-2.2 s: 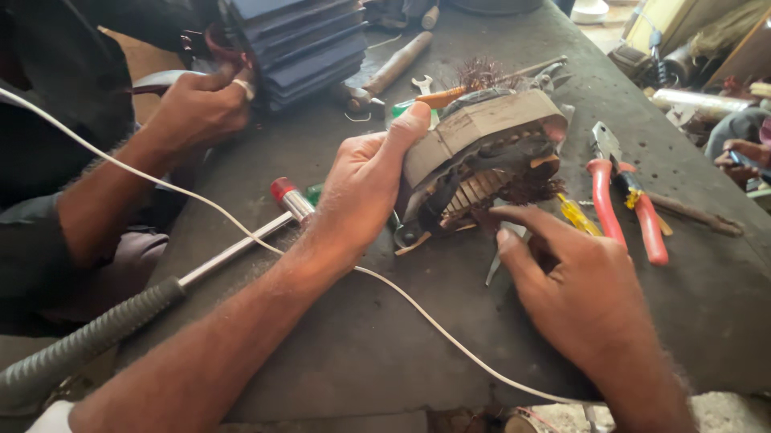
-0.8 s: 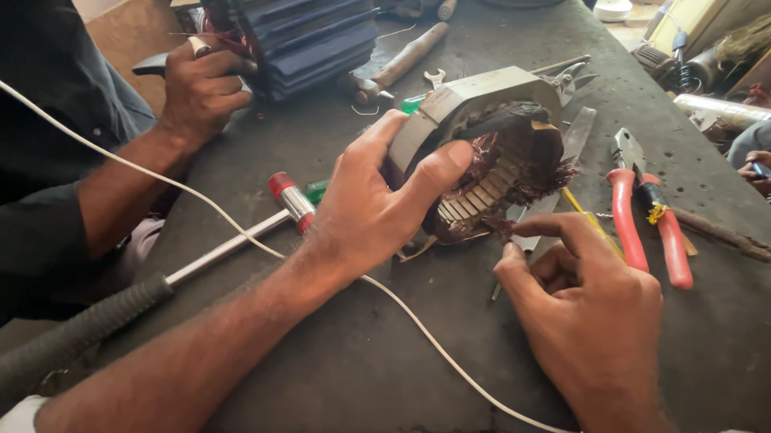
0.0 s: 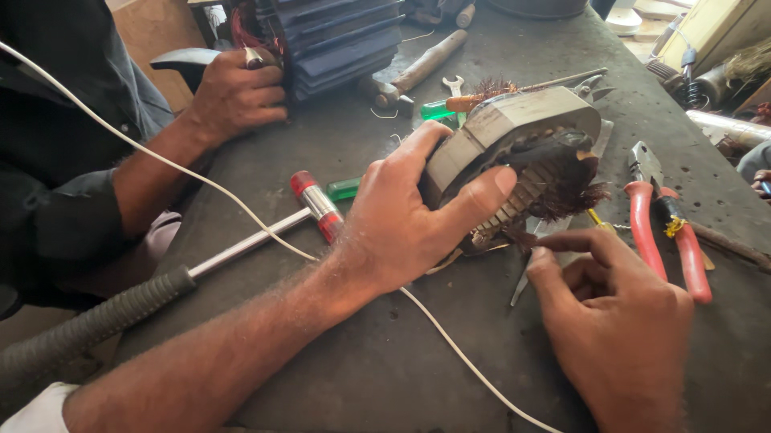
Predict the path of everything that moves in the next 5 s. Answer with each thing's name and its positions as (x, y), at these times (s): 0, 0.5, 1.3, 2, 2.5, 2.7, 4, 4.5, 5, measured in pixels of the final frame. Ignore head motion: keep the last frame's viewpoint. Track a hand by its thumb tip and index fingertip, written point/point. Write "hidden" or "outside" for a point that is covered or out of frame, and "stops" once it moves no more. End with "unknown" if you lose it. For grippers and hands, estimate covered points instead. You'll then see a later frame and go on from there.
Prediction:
left hand: (506, 181)/(478, 155) (507, 180)/(482, 153) (513, 182)/(487, 151) (511, 178)/(486, 148) (511, 179)/(486, 148) (509, 179)/(484, 148) (454, 116)/(498, 162) (456, 109)/(505, 129) (456, 112)/(510, 160)
right hand: (538, 256)/(549, 239) (542, 262)/(549, 242) (544, 266)/(555, 239) (523, 271)/(542, 213) (528, 250)/(542, 226) (523, 228)/(539, 219) (513, 201)/(506, 206) (534, 219)/(537, 213) (522, 240)/(535, 224)

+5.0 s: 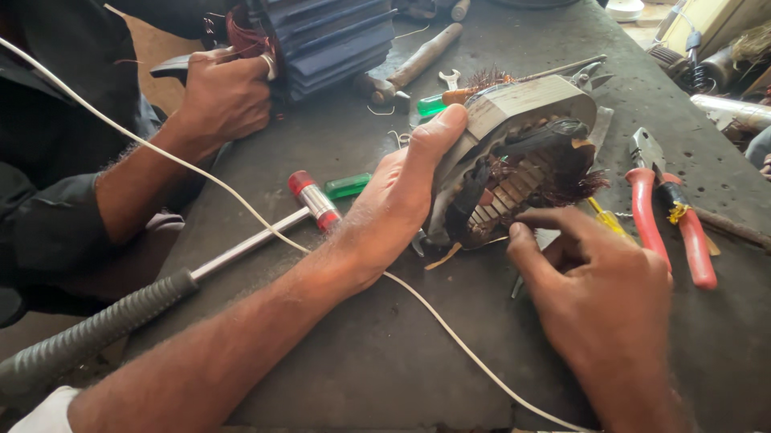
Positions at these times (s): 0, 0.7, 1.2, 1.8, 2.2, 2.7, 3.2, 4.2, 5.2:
left hand: (441, 110)/(501, 156) (438, 114)/(493, 166) (446, 116)/(494, 184) (442, 124)/(494, 170) (443, 121)/(497, 163) (441, 121)/(496, 158) (443, 118)/(497, 161) (445, 120)/(496, 170) (440, 117)/(497, 152)
right hand: (517, 234)/(529, 218) (512, 219)/(526, 211) (509, 232)/(524, 211) (499, 216)/(515, 206) (501, 234)/(525, 220) (537, 197)/(547, 182) (506, 232)/(520, 220) (504, 228)/(520, 220) (511, 203)/(518, 192)

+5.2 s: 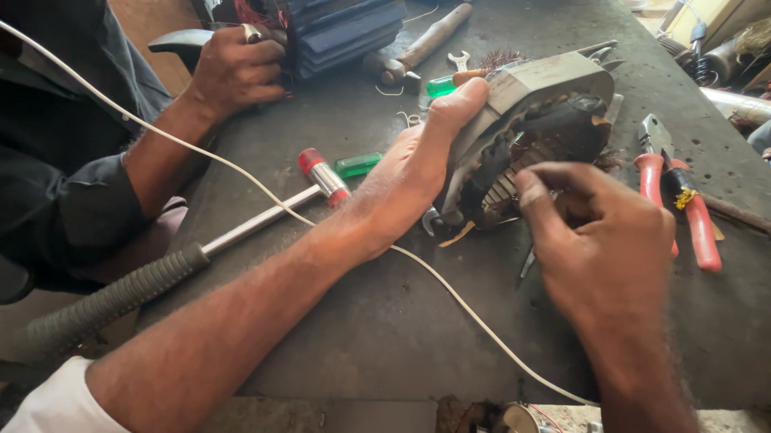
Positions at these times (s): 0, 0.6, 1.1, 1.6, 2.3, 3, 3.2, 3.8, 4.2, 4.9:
grey motor stator with copper windings: (528, 140) (516, 140) (525, 145) (531, 145) (521, 148) (518, 146) (517, 143) (501, 147) (546, 145) (554, 144)
left hand: (465, 87)/(516, 128) (468, 91)/(518, 140) (469, 90)/(510, 155) (466, 92)/(516, 118) (467, 96)/(518, 130) (465, 88)/(505, 89) (465, 89)/(513, 113) (464, 94)/(510, 107) (472, 88)/(507, 93) (478, 139)/(475, 136)
right hand: (528, 181)/(535, 171) (514, 210)/(529, 196) (518, 181)/(529, 170) (516, 185)/(528, 174) (518, 192)/(532, 184) (506, 201)/(520, 185) (517, 201)/(534, 194) (516, 154)/(511, 161) (557, 204)/(565, 179) (542, 222)/(549, 187)

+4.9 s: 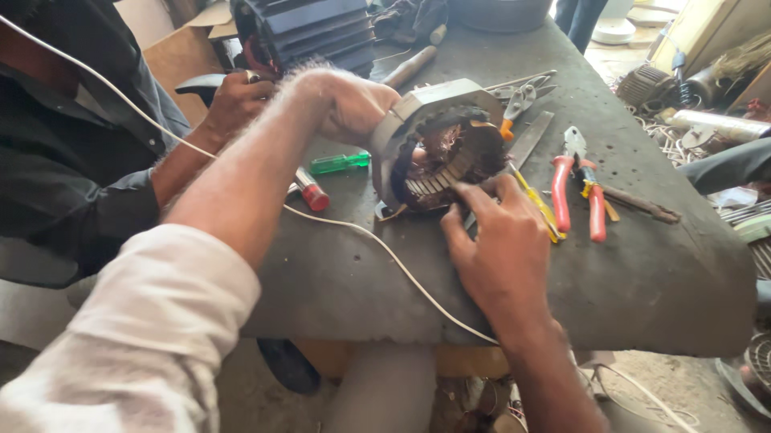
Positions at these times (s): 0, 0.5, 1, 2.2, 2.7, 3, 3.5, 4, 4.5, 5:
left hand: (412, 148)/(416, 146) (393, 146)/(388, 130) (419, 150)/(430, 103) (456, 326)/(463, 326) (478, 362)/(488, 366) (481, 343)/(493, 341) (444, 260)/(436, 221) (386, 203)/(372, 178) (376, 95)/(410, 124) (369, 94)/(424, 113)
right hand: (451, 209)/(456, 181) (453, 214)/(457, 184) (459, 221)/(458, 193) (523, 247)/(532, 219) (504, 228)/(506, 204) (469, 218)/(471, 194) (469, 218)/(477, 188) (448, 213)/(463, 189) (450, 208)/(467, 201) (454, 203)/(461, 181)

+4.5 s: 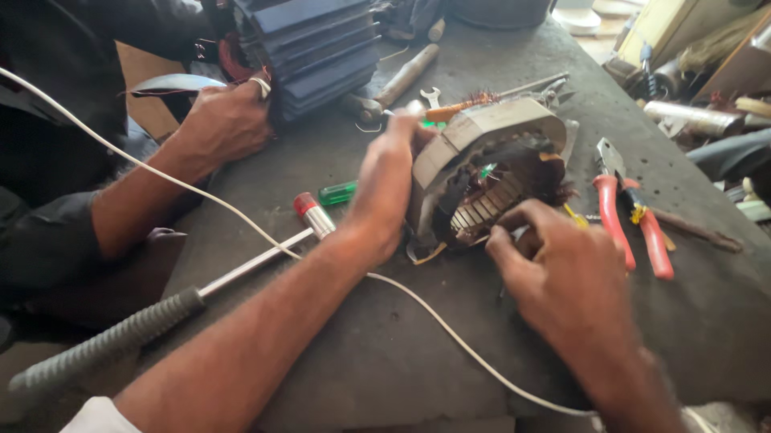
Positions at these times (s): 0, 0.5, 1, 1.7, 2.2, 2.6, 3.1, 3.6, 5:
left hand: (408, 106)/(442, 138) (405, 105)/(460, 126) (403, 108)/(463, 136) (407, 109)/(471, 147) (419, 108)/(477, 144) (431, 115)/(477, 137) (434, 117)/(485, 141) (435, 114)/(484, 133) (431, 114)/(476, 134)
right hand: (491, 232)/(507, 222) (498, 227)/(503, 202) (501, 247)/(517, 223) (495, 222)/(504, 186) (488, 224)/(494, 201) (484, 212)/(488, 191) (484, 239)/(493, 212) (483, 237)/(491, 210) (624, 206)/(652, 218)

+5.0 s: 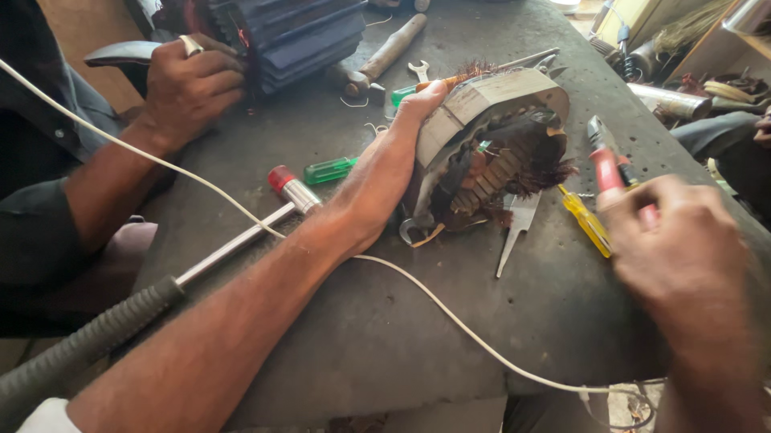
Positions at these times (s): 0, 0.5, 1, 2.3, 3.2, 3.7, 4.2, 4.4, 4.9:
red-handled pliers: (618, 174) (627, 286) (525, 300) (534, 261) (533, 272) (514, 261) (537, 236) (542, 245) (571, 331)
left hand: (430, 88)/(475, 113) (429, 89)/(475, 123) (431, 88)/(475, 129) (430, 94)/(474, 133) (431, 96)/(470, 137) (430, 96)/(467, 135) (428, 96)/(469, 133) (431, 97)/(469, 133) (431, 95)/(460, 146)
right hand: (619, 191)/(644, 203) (613, 365)/(601, 294) (568, 319)/(486, 277) (565, 286)/(518, 265) (558, 299)/(513, 265) (518, 295)/(493, 283) (557, 249)/(503, 221) (588, 268)/(511, 235) (619, 368)/(535, 321)

